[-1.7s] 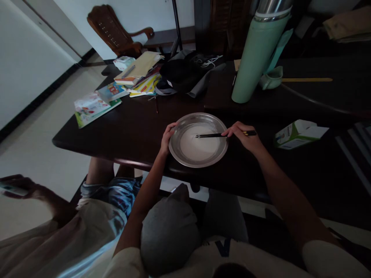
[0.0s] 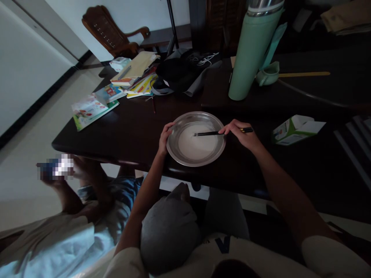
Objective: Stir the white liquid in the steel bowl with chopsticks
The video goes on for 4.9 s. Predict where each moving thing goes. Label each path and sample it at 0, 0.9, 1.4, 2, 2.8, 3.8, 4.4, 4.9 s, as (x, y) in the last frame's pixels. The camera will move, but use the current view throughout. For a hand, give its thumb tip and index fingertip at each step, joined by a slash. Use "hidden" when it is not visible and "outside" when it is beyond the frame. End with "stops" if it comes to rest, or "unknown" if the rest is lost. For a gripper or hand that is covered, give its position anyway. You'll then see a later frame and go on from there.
pair of black chopsticks: (223, 132) (224, 132) (230, 130) (227, 136) (232, 133) (225, 139) (223, 135) (229, 133)
right hand: (230, 125)/(227, 136) (230, 124)/(228, 135) (234, 120)/(231, 133) (234, 122)/(232, 136) (238, 119)/(234, 134) (232, 124)/(229, 137) (229, 125)/(227, 136) (234, 121)/(231, 134)

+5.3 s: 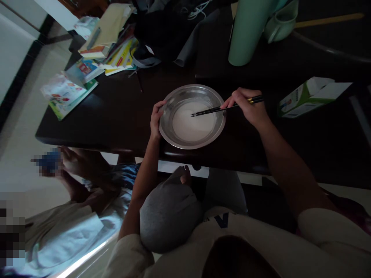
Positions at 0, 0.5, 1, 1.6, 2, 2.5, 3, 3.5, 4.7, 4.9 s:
pair of black chopsticks: (227, 107) (234, 106) (234, 109) (224, 111) (223, 113) (227, 108) (230, 107) (235, 108) (229, 107) (226, 115)
right hand: (233, 91)/(230, 110) (240, 85)/(235, 108) (242, 86)/(236, 109) (229, 97)/(228, 112) (227, 98)/(227, 113) (231, 93)/(230, 110) (234, 90)/(232, 108) (239, 87)/(236, 108) (233, 91)/(232, 108) (230, 95)/(229, 112)

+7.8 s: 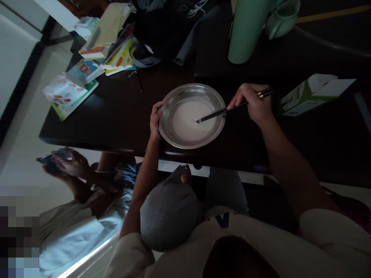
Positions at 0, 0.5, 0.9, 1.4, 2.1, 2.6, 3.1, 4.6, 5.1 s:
pair of black chopsticks: (235, 107) (230, 111) (234, 109) (225, 112) (234, 107) (230, 111) (221, 112) (232, 104) (234, 105)
right hand: (238, 85)/(233, 107) (235, 87)/(233, 108) (238, 85)/(234, 108) (233, 92)/(230, 110) (237, 86)/(234, 107) (233, 89)/(231, 109) (226, 96)/(226, 111) (236, 86)/(232, 105) (236, 85)/(233, 105)

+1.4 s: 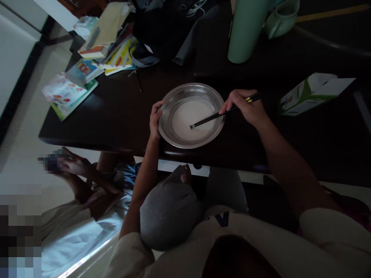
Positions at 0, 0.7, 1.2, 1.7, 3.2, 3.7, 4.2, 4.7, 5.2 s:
pair of black chopsticks: (225, 112) (234, 106) (230, 110) (221, 112) (232, 104) (234, 105) (233, 107) (225, 111) (220, 112)
right hand: (232, 91)/(229, 110) (237, 85)/(233, 107) (232, 89)/(230, 109) (226, 96)/(226, 111) (235, 85)/(232, 105) (235, 85)/(233, 105) (236, 86)/(234, 106) (231, 92)/(229, 110) (224, 97)/(225, 112)

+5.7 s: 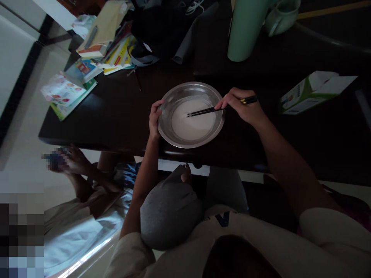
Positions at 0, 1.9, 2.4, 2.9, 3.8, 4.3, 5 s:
pair of black chopsticks: (222, 107) (233, 104) (232, 107) (227, 110) (233, 107) (226, 111) (229, 104)
right hand: (226, 93)/(226, 108) (235, 85)/(232, 105) (235, 86)/(232, 108) (231, 91)/(229, 110) (235, 84)/(233, 106) (230, 90)/(229, 110) (230, 88)/(229, 106)

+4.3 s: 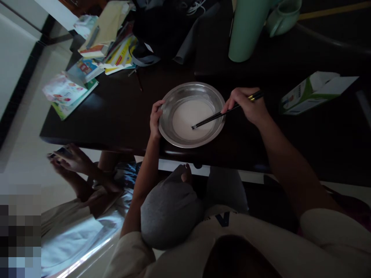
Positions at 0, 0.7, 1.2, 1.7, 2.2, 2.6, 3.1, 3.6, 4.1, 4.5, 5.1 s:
pair of black chopsticks: (227, 111) (230, 104) (233, 103) (236, 104) (234, 107) (235, 105) (234, 106) (226, 108) (224, 108) (224, 108) (228, 103)
right hand: (231, 90)/(230, 109) (231, 87)/(230, 106) (234, 84)/(232, 104) (238, 82)/(235, 104) (236, 85)/(233, 106) (237, 85)/(233, 105) (237, 82)/(234, 105) (230, 89)/(229, 107) (229, 91)/(229, 107) (229, 90)/(228, 107) (231, 87)/(229, 105)

